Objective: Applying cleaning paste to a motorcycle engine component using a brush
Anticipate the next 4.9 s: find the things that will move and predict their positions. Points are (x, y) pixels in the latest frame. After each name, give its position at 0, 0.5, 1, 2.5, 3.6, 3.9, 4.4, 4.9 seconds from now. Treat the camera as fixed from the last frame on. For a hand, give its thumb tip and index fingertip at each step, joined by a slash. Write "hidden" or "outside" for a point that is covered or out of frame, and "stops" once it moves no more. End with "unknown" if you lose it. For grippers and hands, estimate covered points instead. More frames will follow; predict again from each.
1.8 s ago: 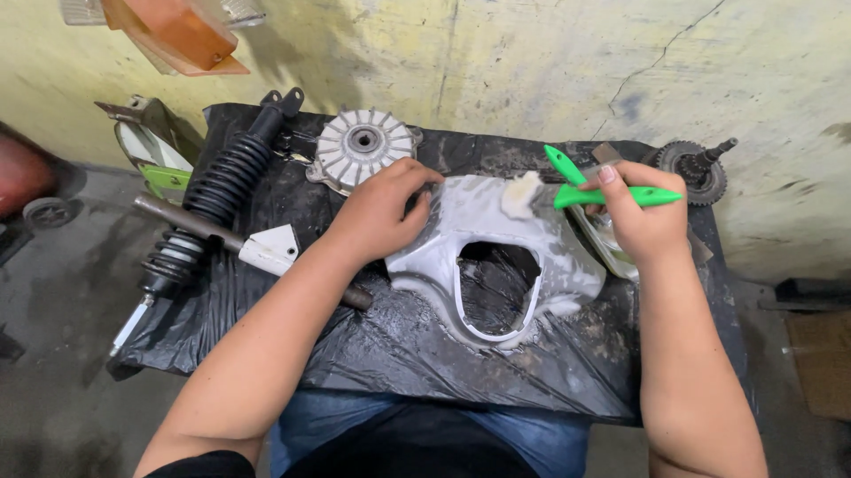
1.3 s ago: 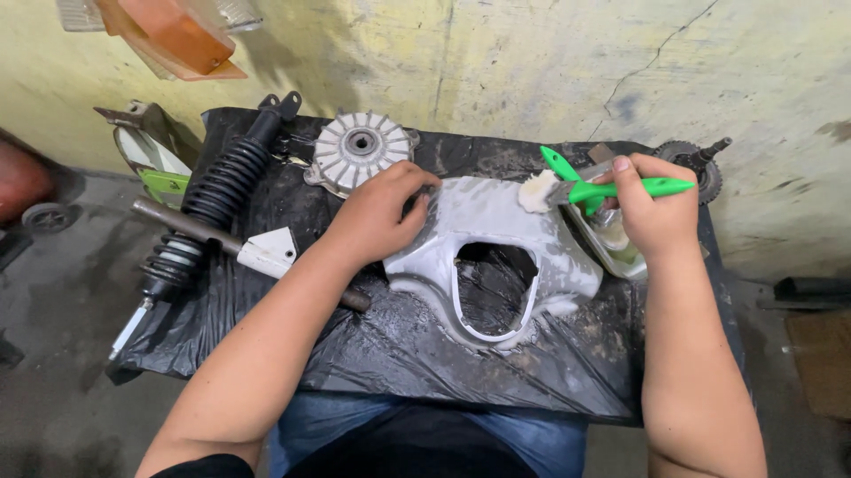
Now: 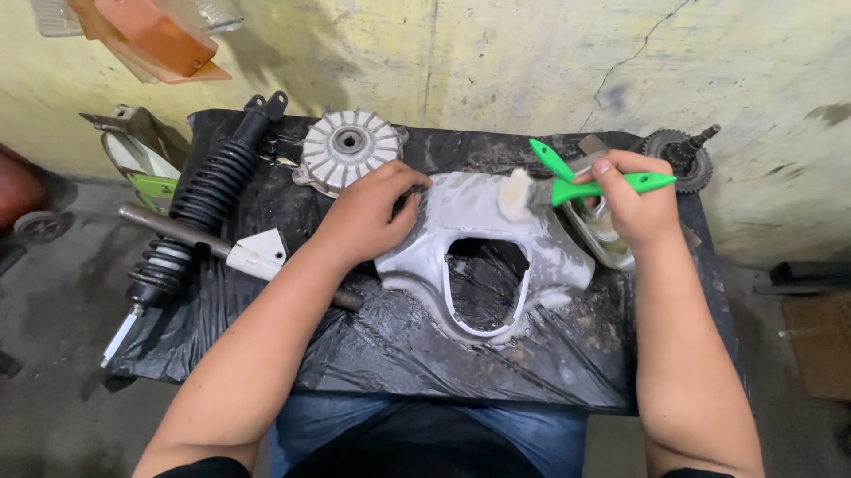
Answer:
green-handled paintbrush: (585, 190) (585, 174) (573, 191) (535, 199) (530, 174) (539, 213) (569, 200) (579, 179)
right hand: (596, 159)/(583, 181) (596, 148)/(576, 169) (582, 166)/(568, 185) (545, 183)/(535, 194) (534, 170)/(532, 168) (546, 188)/(536, 201) (576, 175)/(565, 190) (587, 160)/(576, 169)

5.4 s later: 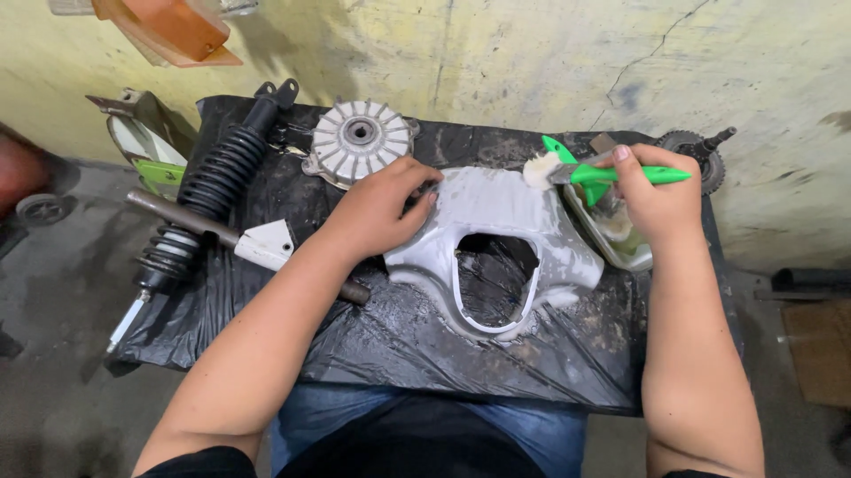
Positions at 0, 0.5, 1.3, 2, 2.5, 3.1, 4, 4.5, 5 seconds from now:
green-handled paintbrush: (605, 174) (626, 192) (623, 178) (639, 194) (663, 167) (589, 180) (592, 183) (574, 183) (556, 183)
right hand: (620, 149)/(601, 166) (642, 157)/(622, 181) (636, 149)/(618, 169) (645, 165)/(632, 189) (699, 142)/(684, 159) (597, 160)/(586, 174) (599, 162)/(587, 178) (588, 163)/(579, 174) (568, 168)/(557, 176)

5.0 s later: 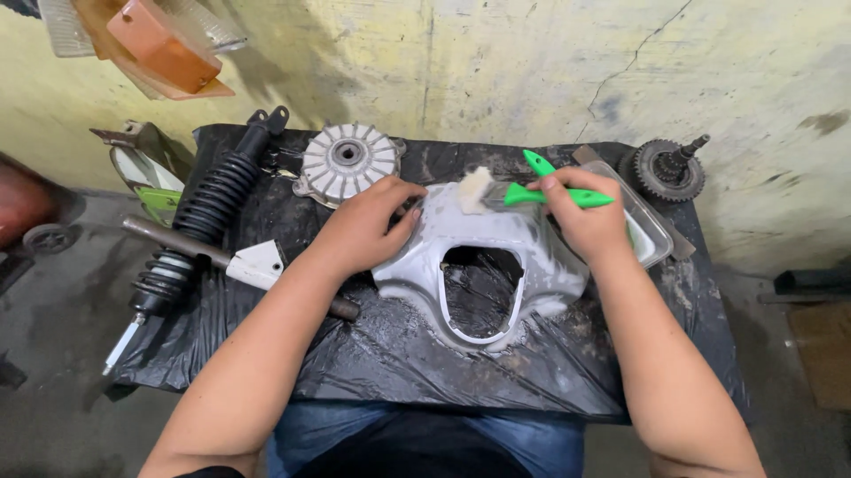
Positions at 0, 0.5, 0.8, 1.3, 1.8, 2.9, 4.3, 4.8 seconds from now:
green-handled paintbrush: (535, 195) (595, 199) (586, 203) (593, 205) (539, 216) (608, 198) (585, 196) (584, 208)
right hand: (545, 180)/(535, 188) (606, 171)/(590, 188) (596, 174)/(579, 194) (600, 173)/(586, 194) (543, 194)/(534, 203) (622, 166)/(600, 191) (594, 168)/(576, 185) (595, 176)/(578, 199)

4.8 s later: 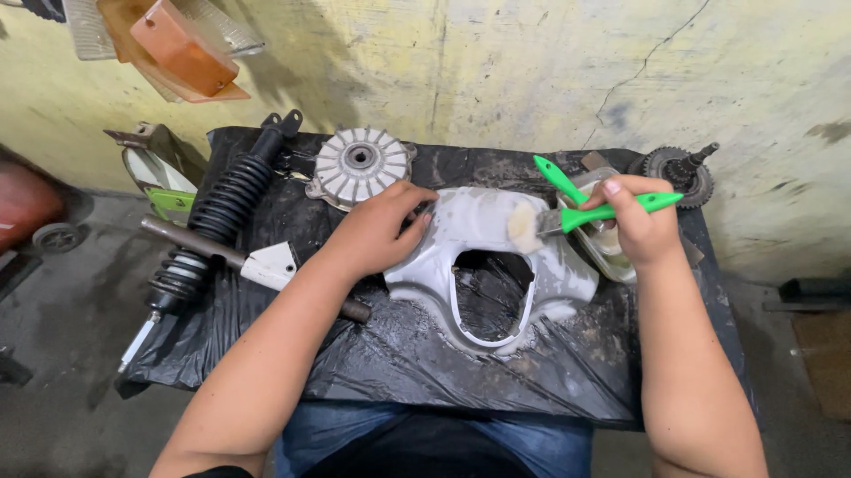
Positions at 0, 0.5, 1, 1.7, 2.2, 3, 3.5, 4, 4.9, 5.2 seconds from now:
green-handled paintbrush: (594, 214) (544, 210) (586, 203) (595, 199) (575, 223) (590, 210) (571, 226) (545, 216) (560, 232) (585, 196)
right hand: (606, 182)/(588, 204) (551, 195)/(541, 202) (598, 179)/(584, 197) (606, 173)/(592, 192) (582, 195)/(571, 214) (604, 184)/(589, 204) (575, 198)/(560, 221) (554, 197)/(538, 205) (568, 203)/(554, 221) (595, 172)/(575, 185)

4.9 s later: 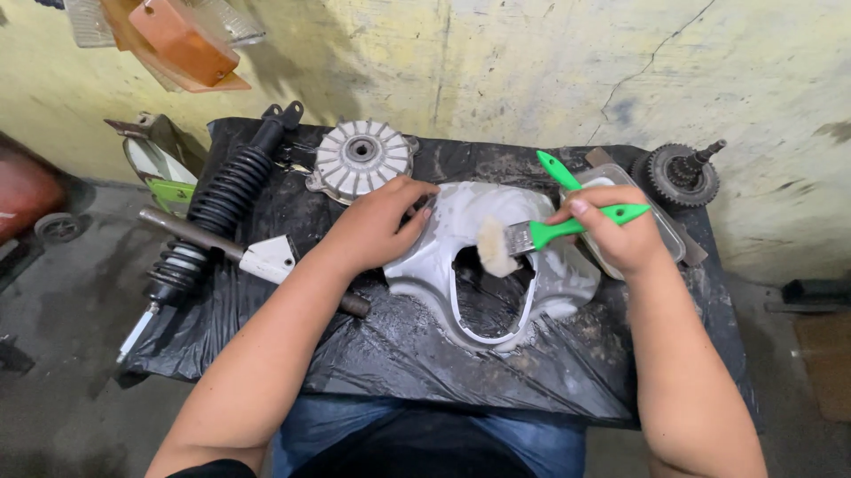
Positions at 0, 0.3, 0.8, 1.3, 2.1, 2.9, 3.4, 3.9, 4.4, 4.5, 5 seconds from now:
green-handled paintbrush: (562, 228) (588, 192) (589, 202) (567, 225) (596, 212) (594, 198) (596, 208) (577, 216) (570, 195) (582, 210) (582, 210)
right hand: (572, 200)/(557, 218) (599, 168)/(578, 181) (602, 172)/(581, 192) (574, 194)/(559, 211) (606, 180)/(591, 204) (601, 173)/(591, 194) (604, 172)/(594, 194) (587, 182)/(573, 203) (582, 176)/(570, 189) (594, 181)/(580, 202) (592, 180)/(578, 199)

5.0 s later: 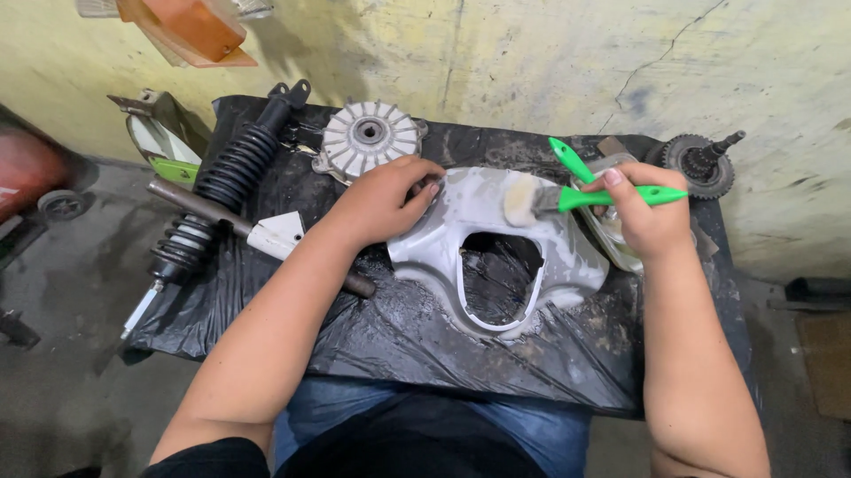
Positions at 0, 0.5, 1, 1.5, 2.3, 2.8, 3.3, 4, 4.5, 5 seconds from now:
green-handled paintbrush: (594, 198) (627, 195) (638, 191) (633, 203) (628, 191) (629, 200) (618, 199) (640, 205) (645, 218) (647, 212)
left hand: (432, 188)/(442, 172) (435, 193)/(443, 177) (436, 195)/(443, 178) (435, 194)/(444, 178) (435, 196)/(444, 177) (455, 229)/(453, 177) stops
right hand: (607, 167)/(590, 187) (643, 163)/(620, 186) (654, 157)/(633, 184) (650, 162)/(630, 195) (643, 157)/(624, 187) (647, 165)/(623, 192) (631, 167)/(613, 194) (657, 167)/(641, 201) (651, 183)/(642, 209) (656, 172)/(647, 199)

